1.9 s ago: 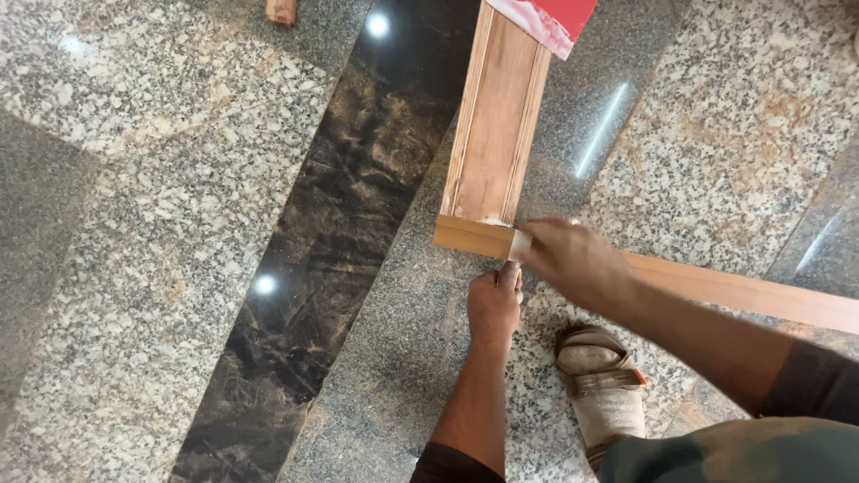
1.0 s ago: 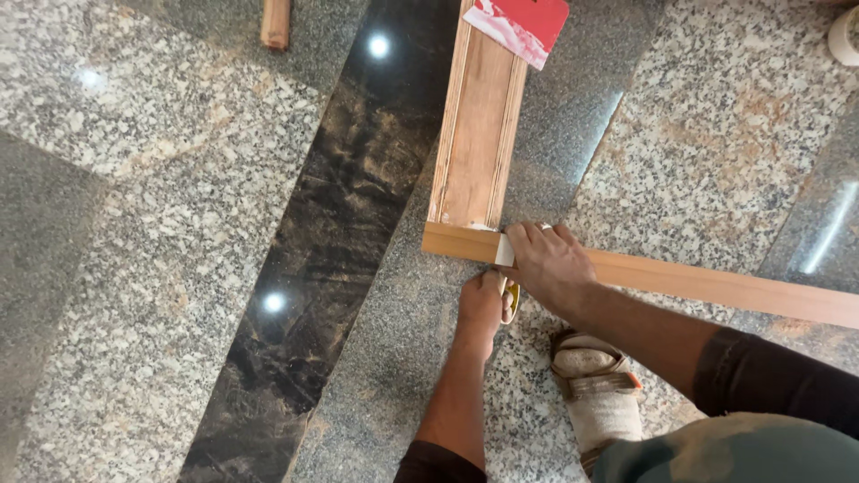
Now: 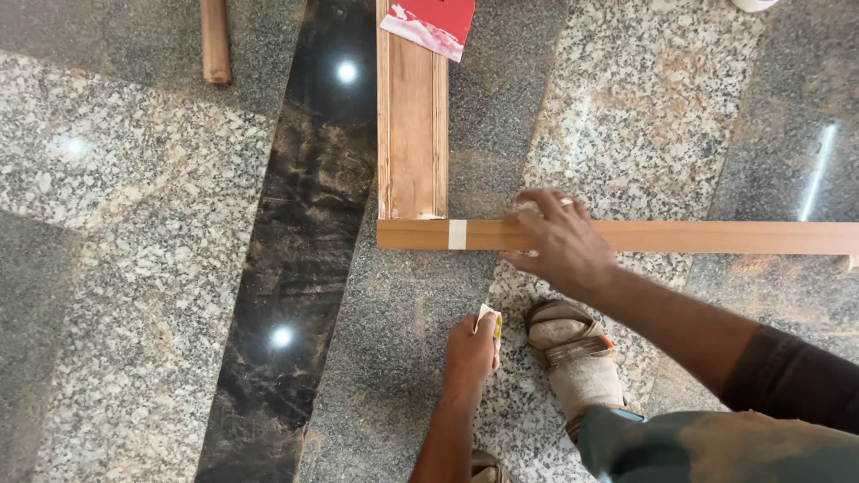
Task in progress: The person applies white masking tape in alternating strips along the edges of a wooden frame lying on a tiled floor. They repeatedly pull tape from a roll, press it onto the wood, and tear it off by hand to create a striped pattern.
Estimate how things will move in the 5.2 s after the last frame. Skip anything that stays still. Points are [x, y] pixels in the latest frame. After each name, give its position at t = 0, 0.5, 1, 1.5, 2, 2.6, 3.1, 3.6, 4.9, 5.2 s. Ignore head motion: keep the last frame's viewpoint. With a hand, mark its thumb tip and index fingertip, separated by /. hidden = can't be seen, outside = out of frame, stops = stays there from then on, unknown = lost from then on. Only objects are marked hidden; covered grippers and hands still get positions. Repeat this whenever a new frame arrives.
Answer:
masking tape roll with yellow core: [491, 333] [490, 333] [498, 295] [490, 279] [487, 280] [500, 289] [525, 310] [514, 330] [525, 280] [520, 270]
left hand: [490, 313]/[496, 333] [492, 315]/[498, 331] [511, 308]/[514, 292] [495, 272]/[512, 292] [487, 264]/[505, 279] [495, 257]/[502, 277] [517, 273]/[524, 288] [506, 306]/[515, 325] [546, 282]/[549, 288] [524, 255]/[542, 279]
right hand: [506, 263]/[511, 217] [535, 262]/[539, 212] [556, 239]/[553, 200] [491, 188]/[508, 197] [478, 207]/[492, 216] [488, 256]/[501, 221] [515, 231]/[504, 222] [494, 259]/[492, 215] [523, 224]/[531, 230] [510, 197]/[520, 204]

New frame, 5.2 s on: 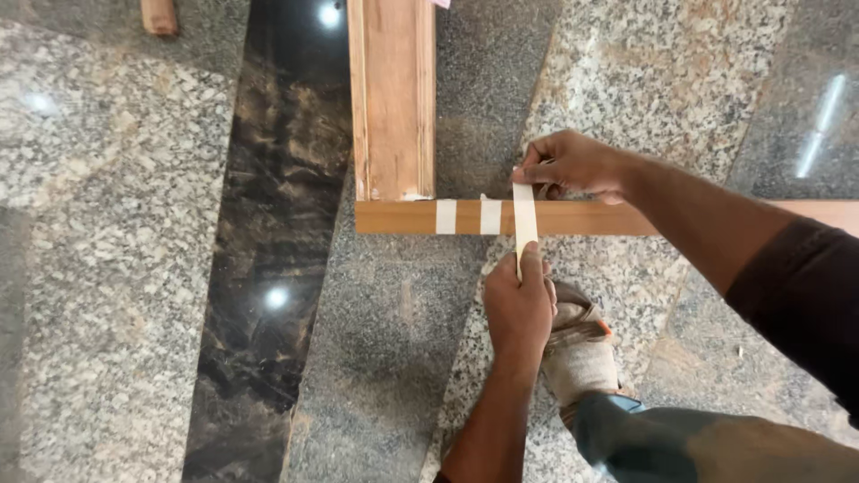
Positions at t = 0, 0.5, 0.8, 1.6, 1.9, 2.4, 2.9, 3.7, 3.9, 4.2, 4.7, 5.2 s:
masking tape roll with yellow core: [528, 268] [524, 271] [517, 272] [535, 283] [607, 355] [538, 336] [501, 329] [332, 246] [342, 241] [356, 241] [321, 267] [320, 237]
left hand: [533, 251]/[553, 278] [528, 258]/[545, 275] [524, 256]/[541, 277] [515, 252]/[522, 262] [581, 306]/[591, 325] [523, 301]/[533, 327] [495, 303]/[509, 325] [364, 231]/[344, 231] [371, 238]/[361, 236] [380, 235]/[375, 238] [348, 272]/[341, 268] [317, 254]/[312, 260]
right hand: [516, 180]/[526, 187] [513, 197]/[527, 181] [522, 247]/[530, 212] [530, 252]/[542, 213] [534, 256]/[535, 210] [519, 257]/[517, 200] [517, 252]/[515, 198] [549, 283]/[556, 257] [542, 287]/[549, 264] [487, 285]/[486, 250] [368, 302]/[385, 246] [383, 244]/[383, 255]

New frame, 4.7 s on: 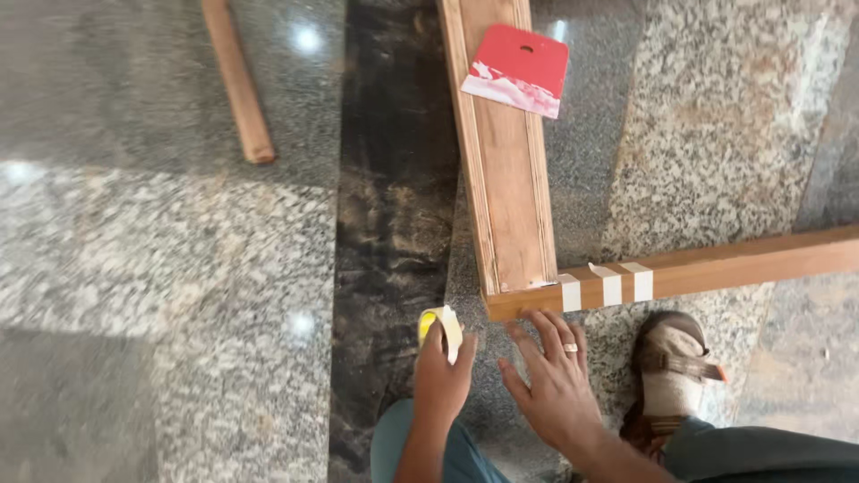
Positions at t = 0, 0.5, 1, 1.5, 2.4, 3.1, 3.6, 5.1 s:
masking tape roll with yellow core: [440, 331] [463, 319] [443, 286] [446, 283] [446, 286] [447, 283] [451, 287] [486, 353]
left hand: [470, 339]/[456, 331] [472, 342]/[459, 342] [468, 302]/[449, 307] [469, 300]/[450, 308] [465, 301]/[450, 305] [467, 297]/[452, 304] [478, 302]/[453, 312] [496, 371]/[509, 369]
right hand: [501, 372]/[513, 320] [504, 314]/[504, 324] [523, 301]/[533, 303] [523, 302]/[535, 304] [533, 307]/[569, 286] [521, 309]/[570, 281] [489, 309]/[575, 272] [495, 350]/[505, 342]

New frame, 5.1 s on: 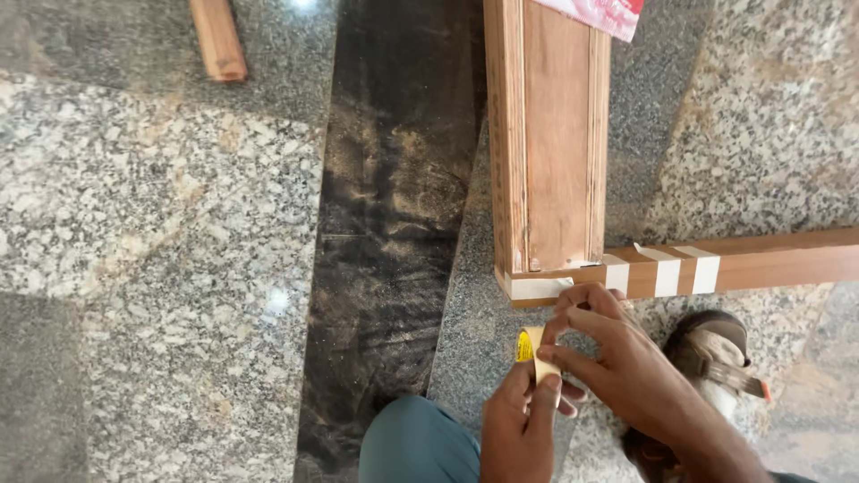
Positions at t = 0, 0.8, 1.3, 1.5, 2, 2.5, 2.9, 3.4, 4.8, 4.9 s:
masking tape roll with yellow core: [537, 357] [517, 340] [524, 338] [525, 340] [525, 333] [530, 335] [541, 328] [557, 365] [557, 350] [555, 355]
left hand: [554, 380]/[568, 376] [526, 331]/[540, 346] [518, 301]/[531, 331] [517, 300]/[528, 331] [516, 301]/[530, 318] [520, 289]/[519, 312] [533, 294]/[538, 309] [579, 385]/[576, 361] [562, 342]/[581, 366] [558, 334]/[578, 360]
right hand: [553, 354]/[560, 342] [516, 278]/[533, 249] [510, 313]/[509, 243] [513, 308]/[509, 244] [527, 314]/[493, 246] [529, 318]/[494, 246] [527, 310]/[496, 247] [527, 335]/[531, 255] [560, 273]/[597, 221] [562, 254]/[604, 203]

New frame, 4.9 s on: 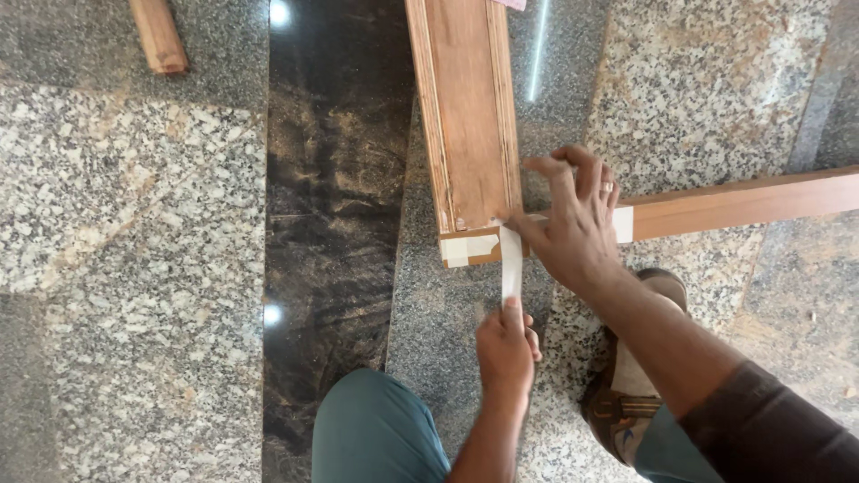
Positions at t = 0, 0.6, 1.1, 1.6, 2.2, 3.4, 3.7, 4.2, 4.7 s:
masking tape roll with yellow core: [511, 319] [521, 317] [522, 304] [582, 327] [343, 196] [329, 184] [355, 262] [663, 302] [645, 295]
left hand: [512, 299]/[533, 323] [511, 274]/[527, 304] [503, 264]/[520, 286] [591, 327]/[593, 351] [382, 208]/[364, 197] [376, 200]/[347, 176] [401, 256]/[379, 256] [688, 326]/[689, 317] [655, 285]/[666, 303]
right hand: [503, 217]/[534, 165] [516, 280]/[512, 197] [519, 271]/[514, 188] [517, 270]/[520, 183] [590, 260]/[583, 199] [648, 252]/[652, 198] [657, 252]/[655, 193] [691, 281]/[677, 212] [638, 187]/[656, 196]

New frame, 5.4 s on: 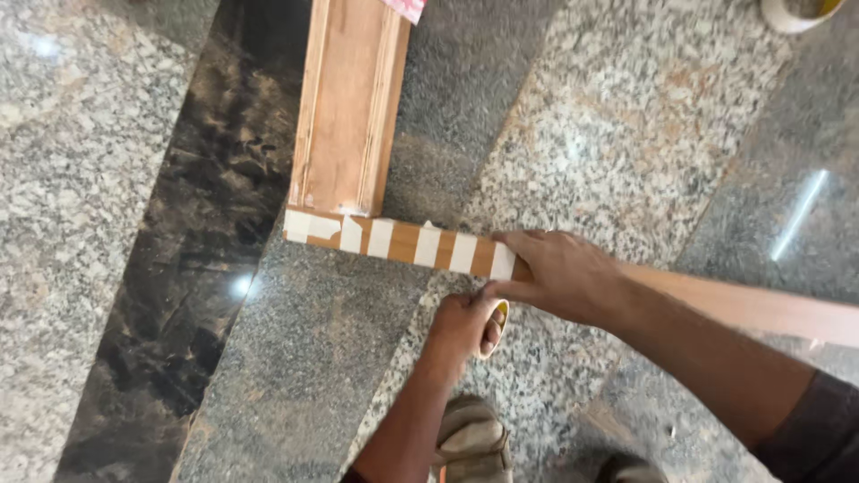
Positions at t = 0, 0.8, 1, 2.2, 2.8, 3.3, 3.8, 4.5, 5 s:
masking tape roll with yellow core: [493, 329] [481, 312] [425, 316] [546, 314] [514, 318] [530, 320] [585, 354] [565, 318] [585, 330]
left hand: [489, 285]/[496, 313] [494, 313]/[488, 334] [447, 327]/[434, 331] [574, 332]/[571, 328] [515, 301]/[527, 312] [524, 281]/[532, 311] [592, 310]/[597, 336] [585, 344]/[586, 331] [595, 318]/[597, 339]
right hand: [494, 276]/[491, 234] [507, 271]/[515, 247] [505, 274]/[516, 246] [548, 254]/[557, 264] [521, 217]/[524, 215] [526, 283]/[547, 243] [547, 280]/[552, 245] [578, 303]/[572, 271] [578, 226]/[590, 242]

